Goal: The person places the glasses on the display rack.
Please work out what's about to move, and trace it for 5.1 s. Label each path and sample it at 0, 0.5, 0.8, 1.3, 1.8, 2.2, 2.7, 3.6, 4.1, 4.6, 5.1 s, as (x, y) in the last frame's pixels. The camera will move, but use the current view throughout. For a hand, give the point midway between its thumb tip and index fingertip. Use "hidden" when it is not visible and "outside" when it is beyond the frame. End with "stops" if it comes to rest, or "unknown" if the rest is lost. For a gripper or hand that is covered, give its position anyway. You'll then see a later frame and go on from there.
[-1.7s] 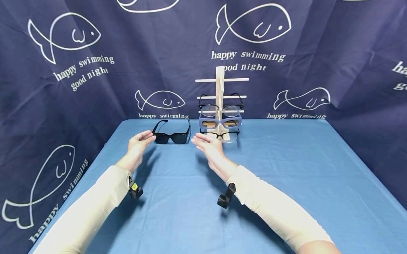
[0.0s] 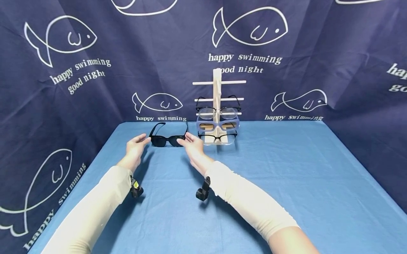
black sunglasses: (168, 139) (168, 139) (168, 139) (168, 139) (168, 139) (168, 140) (167, 141) (164, 140) (162, 138) (161, 135) (160, 131)
left hand: (150, 136) (150, 136) (151, 137) (152, 138) (153, 137) (152, 139) (152, 141) (149, 139) (146, 136) (145, 132) (143, 128)
right hand: (185, 136) (188, 136) (188, 136) (189, 137) (187, 137) (186, 138) (186, 138) (183, 136) (183, 134) (182, 131) (181, 127)

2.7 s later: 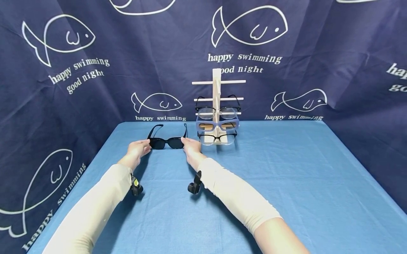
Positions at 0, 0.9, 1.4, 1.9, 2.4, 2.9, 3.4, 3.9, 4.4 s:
black sunglasses: (166, 141) (163, 140) (161, 138) (161, 135) (159, 131) (156, 126) (154, 122) (153, 112) (156, 107)
left hand: (152, 141) (148, 139) (146, 136) (144, 132) (142, 128) (138, 124) (135, 119) (133, 110) (135, 105)
right hand: (186, 138) (183, 136) (182, 134) (181, 131) (181, 127) (178, 122) (177, 117) (177, 106) (179, 99)

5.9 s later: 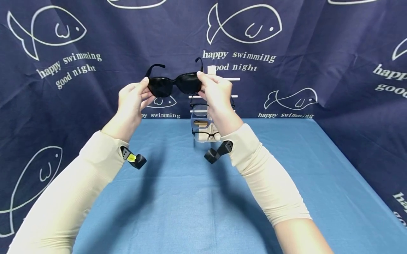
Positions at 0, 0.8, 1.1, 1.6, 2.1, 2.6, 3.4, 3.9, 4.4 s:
black sunglasses: (174, 82) (187, 79) (190, 78) (197, 77) (205, 76) (211, 81) (214, 86) stops
left hand: (151, 81) (164, 77) (167, 75) (173, 75) (182, 75) (190, 79) (191, 83) stops
right hand: (201, 73) (215, 71) (218, 70) (225, 70) (234, 68) (241, 75) (241, 81) stops

